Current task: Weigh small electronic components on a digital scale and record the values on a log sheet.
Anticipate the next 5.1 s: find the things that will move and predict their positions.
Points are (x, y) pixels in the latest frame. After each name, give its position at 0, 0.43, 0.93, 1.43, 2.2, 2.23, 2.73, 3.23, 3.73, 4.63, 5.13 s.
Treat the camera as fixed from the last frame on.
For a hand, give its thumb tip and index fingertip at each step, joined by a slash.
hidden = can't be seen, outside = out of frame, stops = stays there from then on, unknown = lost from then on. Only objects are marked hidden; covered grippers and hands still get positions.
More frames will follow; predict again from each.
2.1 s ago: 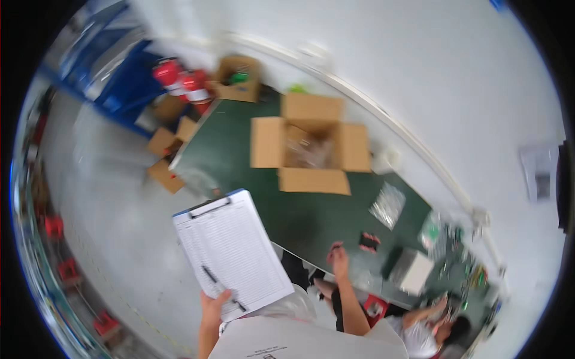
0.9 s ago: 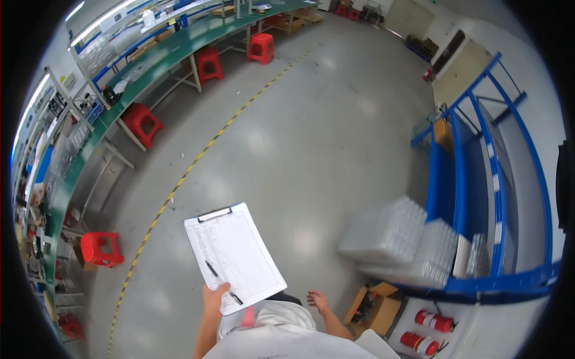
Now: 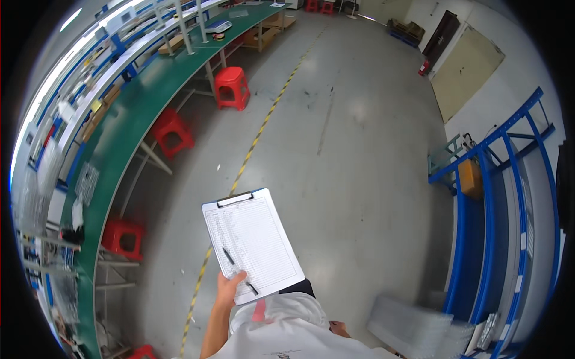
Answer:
blue clipboard with log sheet: (252, 245) (235, 115) (246, 44) (244, 35) (230, 23) (230, 22) (234, 22) (232, 34) stops
black pen: (239, 270) (225, 127) (239, 47) (242, 35) (233, 20) (234, 20) (239, 19) (238, 32) (240, 37) stops
bundle of short black and red wires: (331, 257) (312, 145) hidden hidden (252, 31) (251, 31) (243, 28) stops
left hand: (245, 273)/(242, 261) (229, 136)/(227, 135) (241, 54)/(241, 56) (243, 40)/(241, 43) (235, 26)/(232, 32) (235, 26)/(233, 31) (242, 25)/(240, 30) (241, 37)/(240, 41) (243, 42)/(242, 46) (247, 42)/(248, 45) (248, 42)/(249, 44)
right hand: (327, 320)/(327, 321) (311, 150)/(310, 151) (299, 130)/(300, 133) (294, 63)/(294, 66) (255, 35)/(254, 35) (254, 35)/(253, 35) (245, 32)/(244, 31) (226, 27)/(227, 32) (224, 28)/(224, 32) (231, 32)/(229, 33) (230, 32)/(229, 32)

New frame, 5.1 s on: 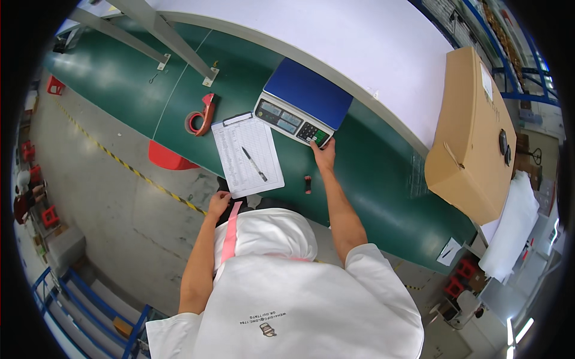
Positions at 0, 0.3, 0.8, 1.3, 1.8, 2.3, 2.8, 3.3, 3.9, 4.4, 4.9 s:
bundle of short black and red wires: (308, 185) (308, 185) (308, 185) (308, 185) (308, 185) (308, 185) (308, 185) (308, 185) (302, 184) (253, 203) (247, 214)
left hand: (229, 195)/(229, 194) (229, 195)/(229, 195) (228, 198)/(231, 196) (229, 196)/(231, 195) (225, 196)/(227, 195) (226, 196)/(228, 196) (226, 198)/(228, 197) (228, 198)/(230, 197) (230, 191)/(234, 188) (253, 212)/(251, 200) (246, 222)/(252, 213)
right hand: (312, 142)/(326, 136) (309, 141)/(327, 134) (310, 141)/(330, 136) (301, 170)/(316, 166) (310, 138)/(327, 138) (312, 141)/(324, 139) (338, 114)/(333, 117) (337, 114)/(334, 120) (297, 185)/(303, 180) (262, 202)/(261, 197) (258, 212)/(257, 208)

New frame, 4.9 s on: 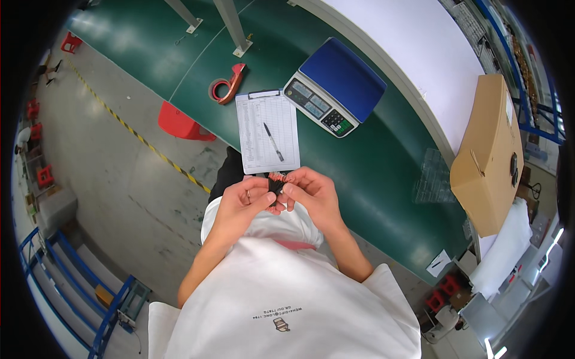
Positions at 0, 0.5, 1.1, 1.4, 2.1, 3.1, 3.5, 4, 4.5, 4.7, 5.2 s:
bundle of short black and red wires: (276, 187) (265, 193) (253, 185) (254, 184) (244, 180) (243, 182) (253, 183) (256, 179) (256, 180) (248, 179) (248, 182)
left hand: (273, 196)/(279, 187) (269, 201)/(272, 188) (257, 187)/(261, 178) (258, 189)/(263, 177) (251, 185)/(251, 176) (248, 187)/(249, 178) (258, 187)/(258, 180) (259, 184)/(259, 175) (258, 185)/(260, 176) (254, 183)/(255, 175) (254, 187)/(257, 182)
right hand: (286, 187)/(285, 183) (278, 197)/(279, 193) (276, 190)/(273, 185) (273, 193)/(271, 185) (313, 158)/(312, 158) (317, 137)/(314, 138) (261, 182)/(261, 178) (270, 183)/(269, 183) (282, 171)/(281, 173) (317, 140)/(313, 145) (358, 102)/(353, 105)

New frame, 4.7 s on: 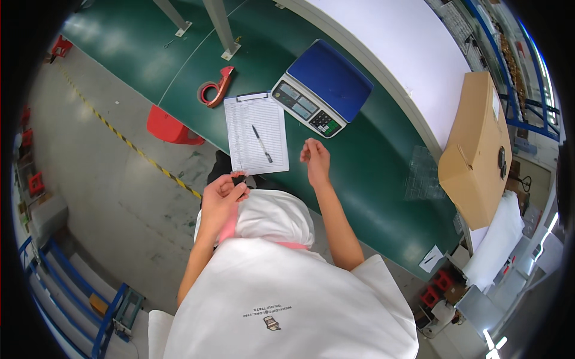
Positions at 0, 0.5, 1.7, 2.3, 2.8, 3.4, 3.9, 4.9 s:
bundle of short black and red wires: (239, 180) (239, 184) (251, 183) (251, 186) (249, 187) (246, 184) (252, 183) (251, 183)
left hand: (245, 185)/(246, 177) (245, 188)/(248, 183) (255, 189)/(257, 182) (256, 192)/(256, 187) (255, 193)/(255, 187) (251, 190)/(252, 185) (257, 189)/(257, 183) (255, 189)/(257, 181)
right hand: (306, 141)/(302, 146) (346, 103)/(341, 106) (267, 184)/(262, 182) (267, 191)/(262, 187) (266, 189)/(265, 189) (345, 102)/(341, 104) (261, 179)/(257, 177) (264, 183)/(262, 181)

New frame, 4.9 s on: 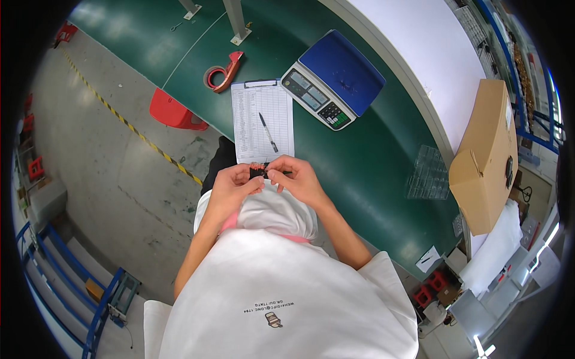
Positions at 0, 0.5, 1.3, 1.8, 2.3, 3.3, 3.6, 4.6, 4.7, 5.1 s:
right hand: (270, 173)/(268, 171) (270, 174)/(268, 172) (269, 175)/(267, 173) (283, 162)/(282, 164) (345, 99)/(342, 99) (268, 174)/(267, 171) (276, 171)/(275, 172) (288, 143)/(283, 143) (270, 161)/(267, 162) (269, 169)/(267, 169)

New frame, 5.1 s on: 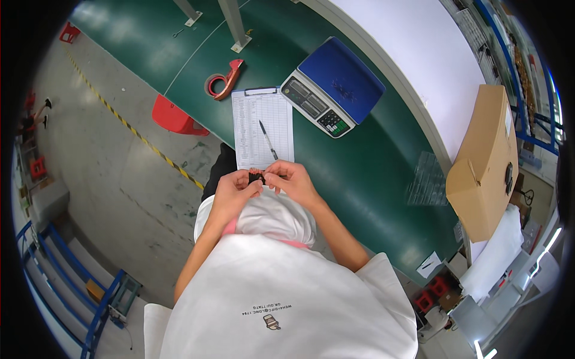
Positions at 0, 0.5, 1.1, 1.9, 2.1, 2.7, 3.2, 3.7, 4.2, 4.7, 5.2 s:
bundle of short black and red wires: (255, 178) (252, 178) (256, 180) (254, 176) (255, 180) (257, 178) (256, 179) (253, 174) (251, 175) (249, 173) (240, 172)
left hand: (260, 183)/(261, 181) (258, 182)/(259, 180) (260, 185)/(262, 180) (258, 180)/(261, 179) (260, 183)/(262, 184) (265, 183)/(266, 180) (262, 184)/(264, 181) (257, 178)/(260, 174) (257, 177)/(259, 179) (254, 176)/(257, 178) (247, 174)/(249, 176)
right hand: (267, 177)/(266, 177) (315, 128)/(314, 133) (276, 160)/(272, 162) (293, 154)/(290, 157) (333, 110)/(330, 113) (265, 177)/(263, 176) (265, 177)/(266, 177) (268, 175)/(267, 176) (268, 176)/(267, 178) (270, 174)/(265, 176) (322, 117)/(318, 119)

